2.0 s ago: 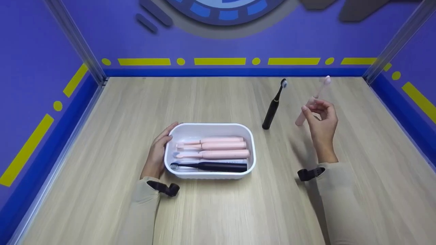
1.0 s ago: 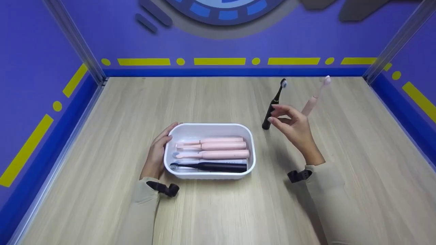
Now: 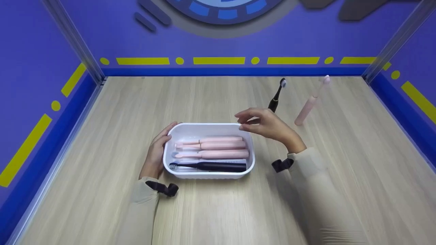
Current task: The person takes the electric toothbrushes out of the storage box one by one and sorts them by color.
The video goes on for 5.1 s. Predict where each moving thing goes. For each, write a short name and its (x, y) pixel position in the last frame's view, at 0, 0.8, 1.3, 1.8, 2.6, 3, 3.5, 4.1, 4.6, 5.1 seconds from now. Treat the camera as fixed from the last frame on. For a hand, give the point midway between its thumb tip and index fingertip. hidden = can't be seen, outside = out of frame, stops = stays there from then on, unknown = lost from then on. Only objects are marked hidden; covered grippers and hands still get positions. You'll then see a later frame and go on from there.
right hand: (241, 126) (223, 143) (219, 149) (216, 154) (217, 158) (216, 159) (216, 159) (216, 159) (217, 158) (218, 153)

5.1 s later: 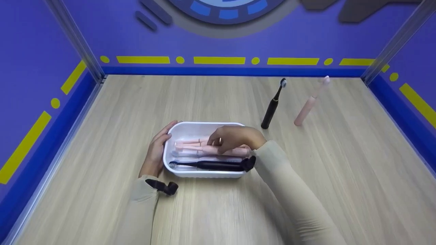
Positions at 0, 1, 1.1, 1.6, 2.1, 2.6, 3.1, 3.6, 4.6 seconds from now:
pink electric toothbrush: (214, 150) (217, 137) (219, 136) (225, 128) (236, 122) (251, 114) (266, 112) (285, 112) (318, 110)
right hand: (218, 152) (221, 140) (222, 138) (228, 130) (239, 124) (252, 117) (267, 115) (285, 117) (318, 113)

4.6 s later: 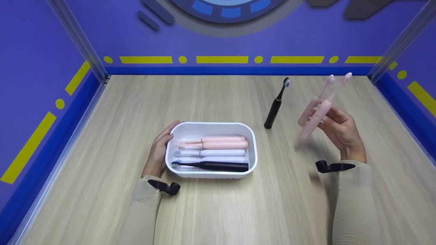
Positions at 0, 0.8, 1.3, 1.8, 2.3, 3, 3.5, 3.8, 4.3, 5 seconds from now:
pink electric toothbrush: (322, 110) (335, 103) (333, 102) (328, 104) (327, 104) stops
right hand: (322, 113) (335, 107) (333, 106) (330, 108) (329, 109) (327, 111) (327, 112) (328, 112) (334, 111) (348, 109)

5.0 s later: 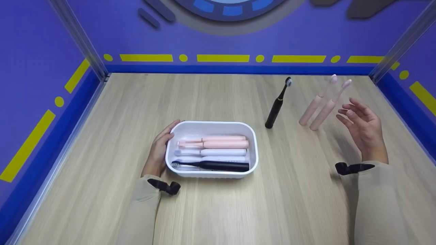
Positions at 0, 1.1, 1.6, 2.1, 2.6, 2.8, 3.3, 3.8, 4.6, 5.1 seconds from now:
right hand: (350, 110) (337, 109) (312, 117) (291, 119) (265, 125) (256, 129) (240, 130) (228, 134) (219, 138) (218, 142)

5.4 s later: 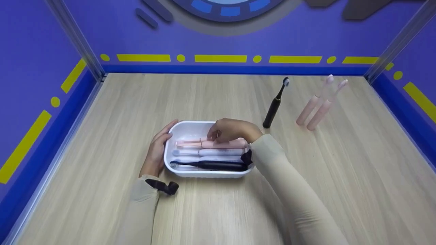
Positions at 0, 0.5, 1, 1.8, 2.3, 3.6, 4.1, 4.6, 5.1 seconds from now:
pink electric toothbrush with gold ring: (213, 144) (214, 145) (214, 145) (214, 145) (215, 145) (214, 146) (213, 145) (214, 140) (217, 133)
right hand: (215, 144) (219, 146) (220, 146) (219, 148) (218, 150) (220, 153) (218, 152) (217, 148) (220, 139)

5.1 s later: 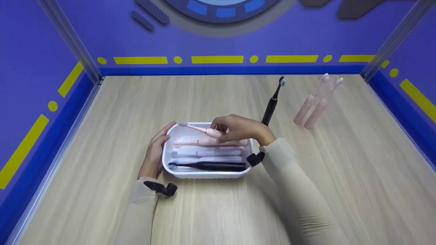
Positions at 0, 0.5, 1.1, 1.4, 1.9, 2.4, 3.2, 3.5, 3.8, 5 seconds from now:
pink electric toothbrush with gold ring: (215, 133) (219, 128) (227, 122) (231, 122) (240, 119) (255, 116) (284, 107) (292, 104) (302, 99) (331, 97)
right hand: (218, 140) (220, 134) (229, 129) (232, 128) (240, 126) (255, 122) (283, 114) (291, 111) (300, 105) (328, 102)

